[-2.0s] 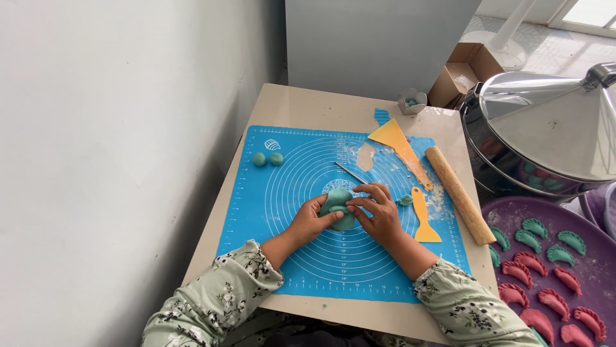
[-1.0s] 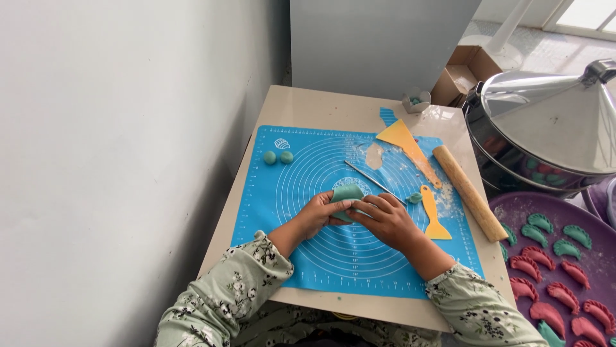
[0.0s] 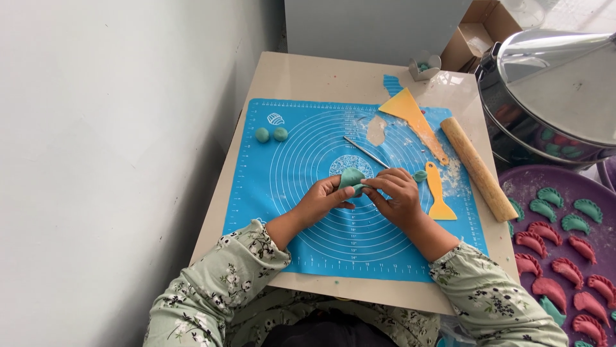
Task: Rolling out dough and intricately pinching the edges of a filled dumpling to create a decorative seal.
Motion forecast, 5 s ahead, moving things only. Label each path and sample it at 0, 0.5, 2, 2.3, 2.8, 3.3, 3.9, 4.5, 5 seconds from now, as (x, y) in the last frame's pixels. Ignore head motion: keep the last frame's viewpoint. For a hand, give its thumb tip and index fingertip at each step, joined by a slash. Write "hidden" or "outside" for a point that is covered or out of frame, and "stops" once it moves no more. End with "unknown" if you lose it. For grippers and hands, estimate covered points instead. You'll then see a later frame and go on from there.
green dough dumpling: (351, 182) (353, 191) (359, 191) (359, 189) (359, 194) (358, 192) (349, 188) stops
left hand: (354, 190)/(361, 180) (359, 207)/(360, 192) (361, 199)/(368, 187) (358, 195)/(365, 182) (366, 214)/(369, 182) (355, 188)/(360, 188) (356, 193)/(360, 190) (354, 186)/(361, 179) (357, 196)/(354, 191)
right hand: (364, 185)/(363, 181) (365, 183)/(364, 177) (366, 188)/(364, 181) (363, 185)/(358, 171) (365, 187)/(368, 184) (371, 183)/(364, 186) (362, 183)/(364, 195) (362, 184)/(361, 189) (361, 186)/(359, 185)

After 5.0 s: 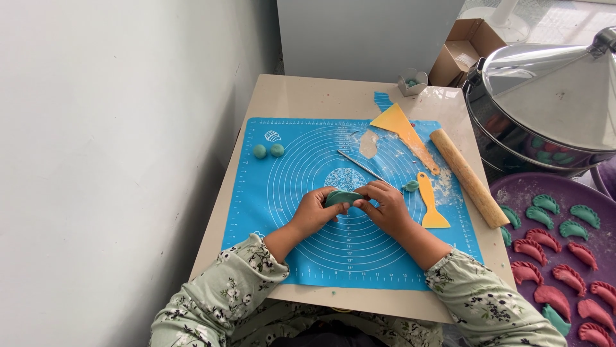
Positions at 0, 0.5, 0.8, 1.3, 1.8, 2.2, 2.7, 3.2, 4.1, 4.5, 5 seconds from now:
left hand: (350, 204)/(347, 201) (349, 202)/(347, 199) (351, 206)/(349, 197) (348, 198)/(347, 196) (350, 199)/(352, 198) (345, 193)/(350, 187) (350, 205)/(347, 181) (351, 208)/(349, 188) (347, 199)/(346, 188) stops

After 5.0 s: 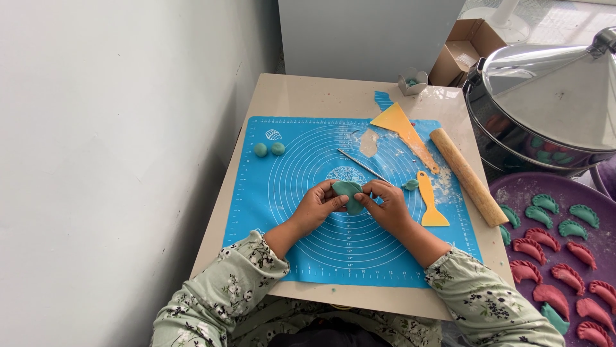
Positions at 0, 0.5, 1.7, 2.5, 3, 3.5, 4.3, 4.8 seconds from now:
green dough dumpling: (349, 195) (351, 214) (342, 198) stops
left hand: (347, 197)/(349, 185) (353, 210)/(359, 212) (349, 198)/(350, 197) (345, 193)/(348, 188) stops

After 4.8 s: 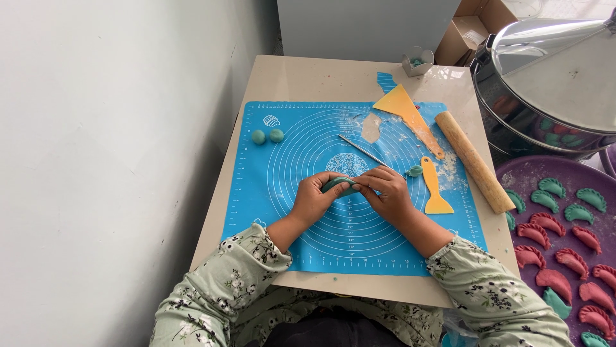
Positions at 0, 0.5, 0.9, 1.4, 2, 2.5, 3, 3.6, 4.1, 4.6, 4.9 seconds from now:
green dough dumpling: (340, 185) (341, 185) (348, 187) (349, 187) (348, 189) (347, 186) (352, 184) (351, 185) (352, 185) (355, 195) (356, 195)
left hand: (348, 183)/(348, 178) (347, 183)/(347, 177) (349, 184)/(352, 175) (347, 183)/(354, 174) (352, 199)/(341, 158) (349, 196)/(338, 158) (349, 191)/(339, 158) (351, 185)/(357, 181) (351, 187)/(356, 183) (357, 190)/(361, 190) (349, 181)/(360, 190)
right hand: (357, 182)/(353, 177) (358, 181)/(354, 180) (358, 177)/(355, 179) (358, 177)/(353, 171) (364, 173)/(359, 165) (359, 177)/(356, 178) stops

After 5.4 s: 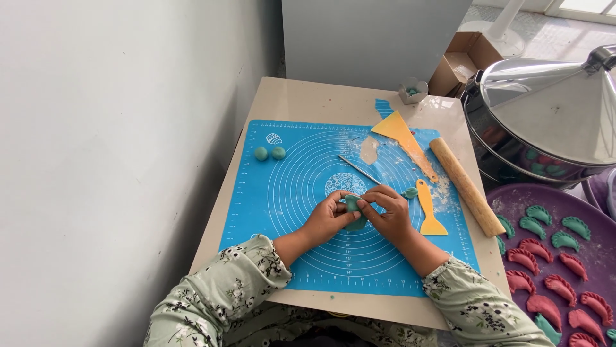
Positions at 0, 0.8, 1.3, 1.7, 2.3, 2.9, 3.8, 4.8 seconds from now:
left hand: (359, 216)/(358, 198) (360, 224)/(357, 203) (363, 228)/(361, 210) (360, 219)/(360, 214) (360, 215)/(358, 214) (357, 211)/(361, 208) (361, 218)/(362, 202) (360, 218)/(362, 207)

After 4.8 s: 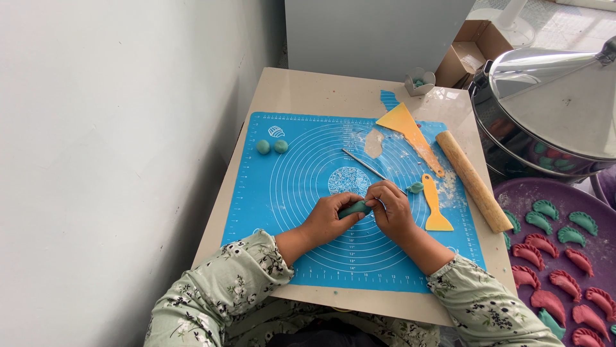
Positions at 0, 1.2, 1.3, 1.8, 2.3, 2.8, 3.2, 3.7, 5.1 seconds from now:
left hand: (364, 213)/(366, 202) (362, 210)/(364, 199) (362, 210)/(363, 198) (363, 208)/(364, 198) (359, 202)/(360, 192) (359, 205)/(358, 194) (358, 200)/(359, 201) (360, 203)/(361, 200) (354, 196)/(356, 193)
right hand: (368, 195)/(365, 199) (375, 197)/(362, 190) (368, 196)/(362, 190) (375, 194)/(364, 197) (365, 190)/(359, 187) stops

